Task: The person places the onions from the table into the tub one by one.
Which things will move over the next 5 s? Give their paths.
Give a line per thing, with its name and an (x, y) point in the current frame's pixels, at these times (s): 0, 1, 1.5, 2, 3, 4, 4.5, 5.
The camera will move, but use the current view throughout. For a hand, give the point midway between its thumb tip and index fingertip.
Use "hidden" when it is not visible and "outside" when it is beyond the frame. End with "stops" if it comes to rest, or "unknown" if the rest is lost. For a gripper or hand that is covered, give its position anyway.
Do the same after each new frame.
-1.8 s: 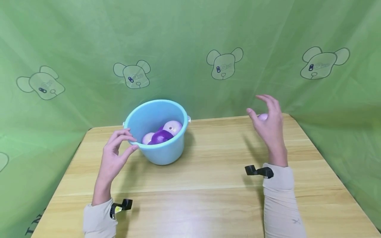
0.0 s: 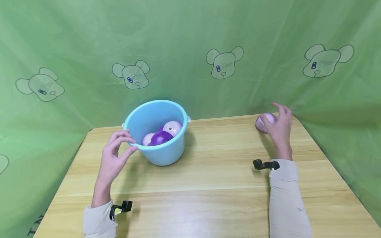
purple onion: (266, 123) (265, 121) (265, 121) (267, 121) (267, 121) (271, 116) stops
right hand: (276, 109) (271, 118) (270, 119) (273, 119) (273, 117) (277, 113) stops

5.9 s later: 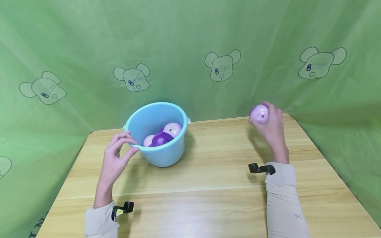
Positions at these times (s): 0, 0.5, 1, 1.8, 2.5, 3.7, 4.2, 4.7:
purple onion: (260, 115) (258, 113) (256, 113) (250, 111) (246, 109) (240, 107) (234, 107) (218, 108)
right hand: (265, 111) (264, 110) (261, 109) (255, 108) (250, 107) (243, 104) (239, 104) (224, 107)

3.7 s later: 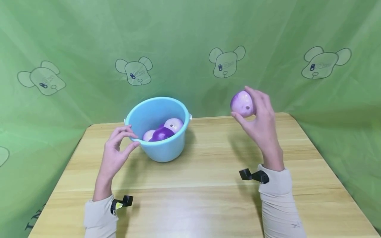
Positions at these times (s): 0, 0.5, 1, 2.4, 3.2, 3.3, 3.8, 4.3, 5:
purple onion: (243, 104) (237, 104) (221, 105) (177, 106) (170, 109) (170, 109) (168, 111) (169, 112) (151, 124)
right hand: (247, 102) (242, 101) (227, 104) (185, 107) (179, 109) stops

